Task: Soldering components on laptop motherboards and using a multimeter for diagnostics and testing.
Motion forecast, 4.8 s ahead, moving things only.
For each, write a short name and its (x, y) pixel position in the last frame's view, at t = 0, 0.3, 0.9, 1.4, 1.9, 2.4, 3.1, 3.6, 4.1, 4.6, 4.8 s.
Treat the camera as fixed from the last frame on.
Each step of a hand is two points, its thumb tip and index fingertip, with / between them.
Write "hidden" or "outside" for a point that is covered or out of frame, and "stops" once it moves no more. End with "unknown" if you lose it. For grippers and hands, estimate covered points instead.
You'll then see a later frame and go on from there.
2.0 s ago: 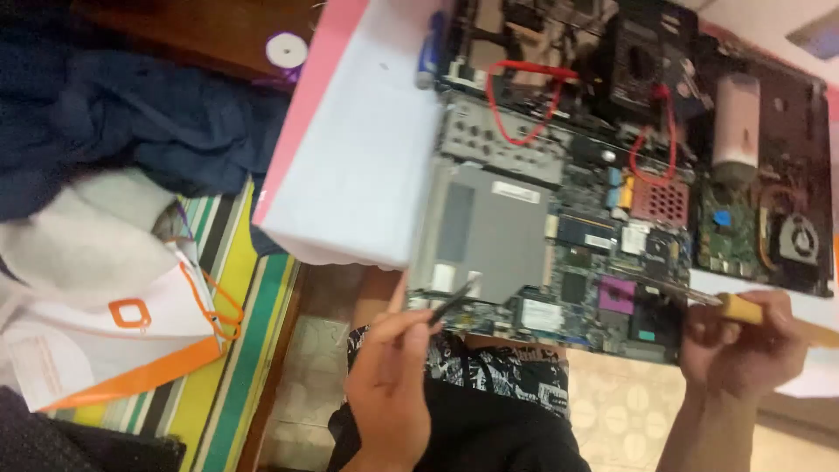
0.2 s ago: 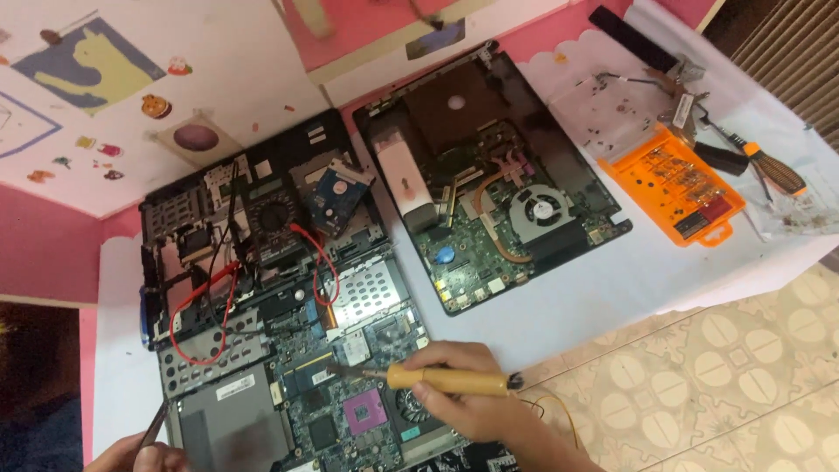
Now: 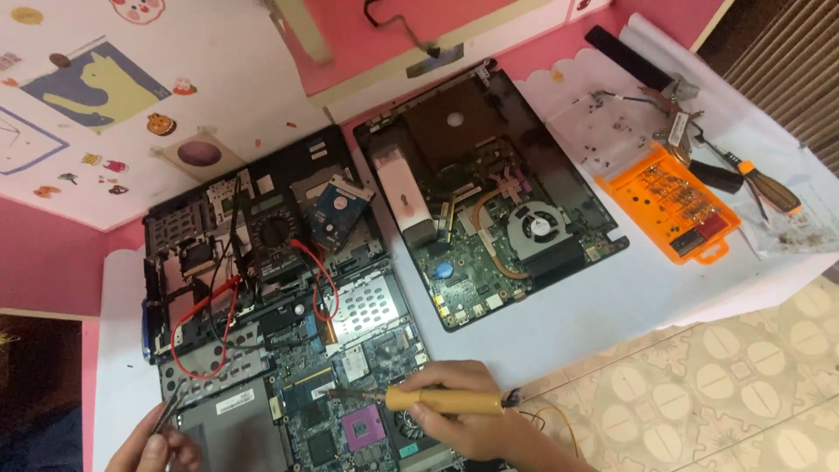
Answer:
soldering iron with wooden handle: (413, 399) (415, 397) (497, 350) (507, 289) (508, 292) (512, 292) (515, 294) (511, 282) (476, 223) (469, 212) (468, 212)
metal tweezers: (165, 416) (230, 365) (205, 369) (180, 408) (185, 410) (185, 414) (184, 420) (183, 421) (177, 432) (171, 443) (170, 445)
left hand: (164, 440)/(165, 404) (205, 394)/(215, 366) (201, 383)/(196, 372) (170, 432)/(165, 420) (175, 434)/(167, 423) (175, 437)/(168, 427) (174, 442)/(166, 432) (175, 439)/(168, 430) (167, 451)/(160, 444) (161, 464)/(153, 457) (160, 468)/(151, 460)
right hand: (412, 405)/(400, 392) (411, 401)/(402, 389) (489, 347)/(485, 337) (513, 291)/(512, 279) (514, 292)/(511, 282) (518, 292)/(516, 282) (522, 295)/(520, 284) (517, 279)/(510, 277) (484, 205)/(495, 220) (475, 189)/(491, 202) (474, 187)/(488, 201)

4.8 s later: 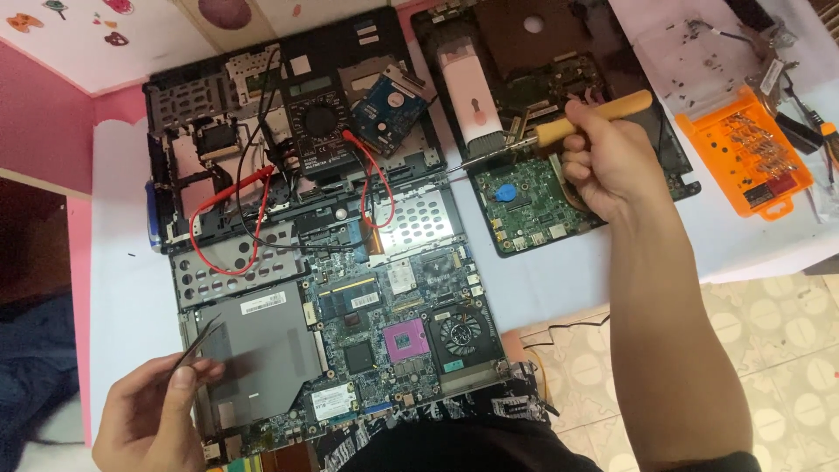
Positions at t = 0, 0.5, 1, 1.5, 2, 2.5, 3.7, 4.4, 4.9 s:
soldering iron with wooden handle: (552, 132) (553, 131) (560, 142) (613, 201) (627, 244) (628, 234) (664, 223) (658, 218) (595, 206)
metal tweezers: (194, 345) (195, 347) (191, 353) (206, 355) (296, 335) (254, 316) hidden (133, 330) (133, 330)
white cleaning brush with grey bristles: (471, 97) (471, 97) (471, 97) (471, 97) (471, 97) hidden (480, 108) (399, 175) (290, 389)
left hand: (185, 367)/(174, 359) (185, 370)/(174, 361) (180, 375)/(170, 363) (197, 368)/(188, 361) (292, 347)/(292, 331) (240, 333)/(236, 320) (426, 100)/(495, 82) (411, 233)/(404, 154) (292, 409)/(311, 324)
right hand: (567, 104)/(581, 123) (567, 102)/(581, 120) (572, 116)/(590, 140) (646, 177)/(646, 214) (659, 244)/(643, 237) (661, 233)/(640, 230) (696, 234)/(671, 221) (691, 229)/(661, 228) (631, 220)/(601, 211)

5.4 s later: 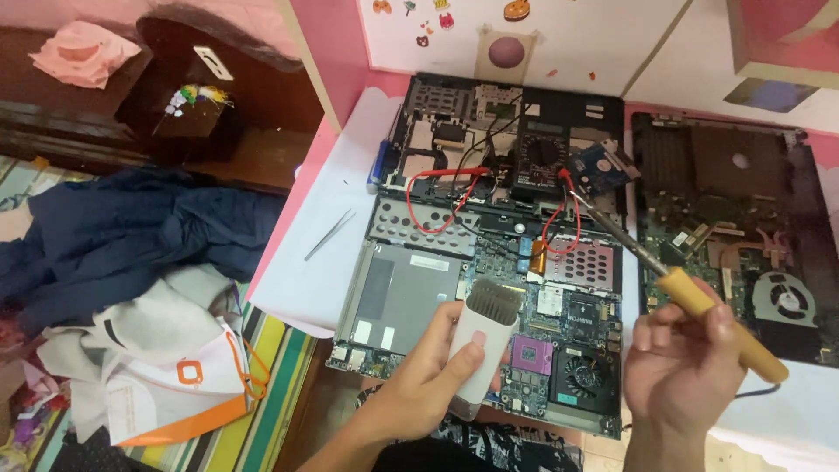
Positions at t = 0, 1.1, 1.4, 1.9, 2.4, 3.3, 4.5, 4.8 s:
soldering iron with wooden handle: (682, 288) (596, 334) (592, 335) (590, 339) (592, 340) (596, 340) stops
white cleaning brush with grey bristles: (477, 347) (490, 351) (489, 351) (489, 355) (489, 358) (493, 363) stops
left hand: (479, 341)/(490, 328) (493, 353)/(498, 341) (493, 352)/(497, 341) (494, 357)/(496, 344) (493, 362)/(497, 348) (495, 367)/(499, 352) (497, 371)/(504, 345) (500, 371)/(506, 346)
right hand: (714, 310)/(690, 289) (643, 353)/(614, 320) (639, 354)/(607, 322) (636, 358)/(606, 326) (639, 360)/(608, 328) stops

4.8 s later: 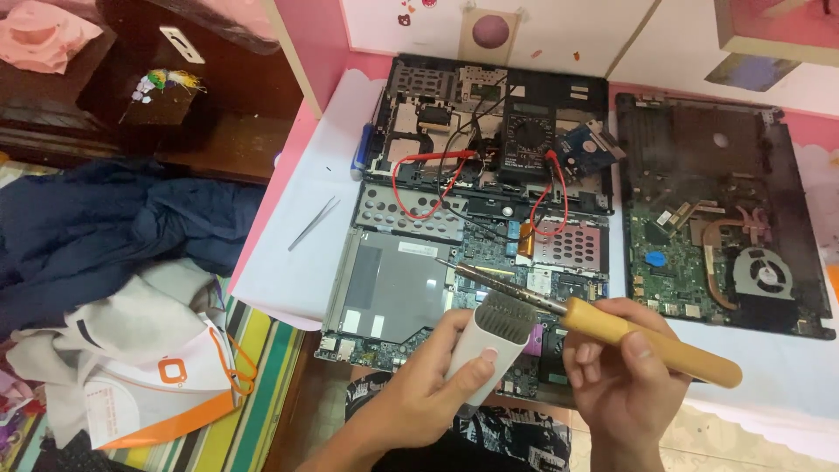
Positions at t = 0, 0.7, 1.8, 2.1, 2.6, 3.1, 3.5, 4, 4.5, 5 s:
soldering iron with wooden handle: (587, 319) (587, 322) (587, 326) (586, 328) (585, 330) (584, 332) stops
right hand: (629, 336)/(601, 306) (631, 338)/(603, 309) (631, 345)/(602, 314) (633, 347)/(602, 315) (632, 348)/(601, 317) (630, 350)/(598, 319) (633, 353)/(601, 321) stops

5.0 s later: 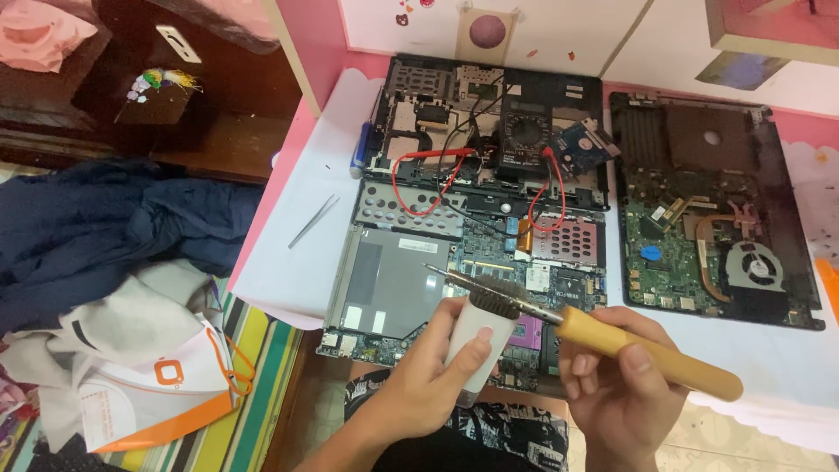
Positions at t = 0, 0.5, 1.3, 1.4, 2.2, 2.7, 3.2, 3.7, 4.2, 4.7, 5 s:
soldering iron with wooden handle: (582, 328) (580, 325) (593, 327) (597, 325) (595, 330) (595, 332) (602, 330) (610, 327) (606, 323) (614, 316) (617, 319)
left hand: (482, 335)/(486, 313) (483, 337)/(487, 312) (486, 339)/(493, 325) (485, 339)/(492, 326) (483, 336)/(492, 327) (482, 337)/(491, 326) (480, 338)/(491, 327) (483, 338)/(491, 329) (483, 339)/(491, 330) (487, 337)/(493, 327) (486, 337)/(495, 325)
right hand: (631, 346)/(597, 314) (628, 344)/(597, 313) (639, 346)/(608, 313) (643, 344)/(612, 312) (643, 348)/(610, 316) (646, 352)/(609, 319) (652, 351)/(617, 316) (660, 346)/(626, 313) (654, 338)/(625, 310) (657, 334)/(629, 303) (658, 336)/(632, 306)

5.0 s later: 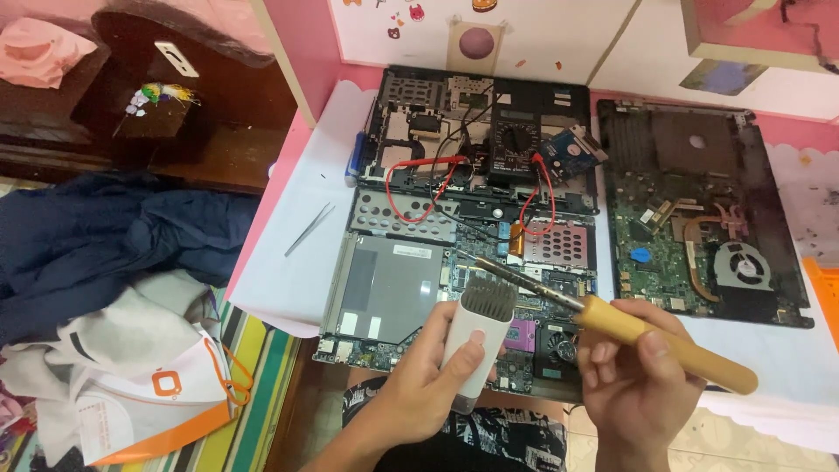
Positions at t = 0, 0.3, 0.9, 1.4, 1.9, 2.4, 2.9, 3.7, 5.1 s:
soldering iron with wooden handle: (603, 317) (602, 324) (608, 326) (612, 327) (621, 321) (624, 326) (725, 297) (820, 344) (803, 327)
white cleaning brush with grey bristles: (476, 342) (478, 342) (479, 343) (481, 345) (483, 346) (489, 349) (479, 328) (386, 85) (686, 151)
left hand: (476, 337)/(486, 326) (479, 338)/(488, 327) (481, 338)/(488, 329) (482, 340)/(490, 325) (486, 343)/(495, 330) (492, 344)/(500, 329) (486, 342)/(480, 307) (404, 114)/(383, 93) (613, 145)/(621, 128)
right hand: (643, 333)/(618, 304) (646, 336)/(616, 310) (650, 340)/(618, 312) (661, 341)/(629, 313) (672, 337)/(636, 309) (666, 343)/(632, 314) (769, 326)/(737, 300) outside/(825, 336) outside/(776, 343)

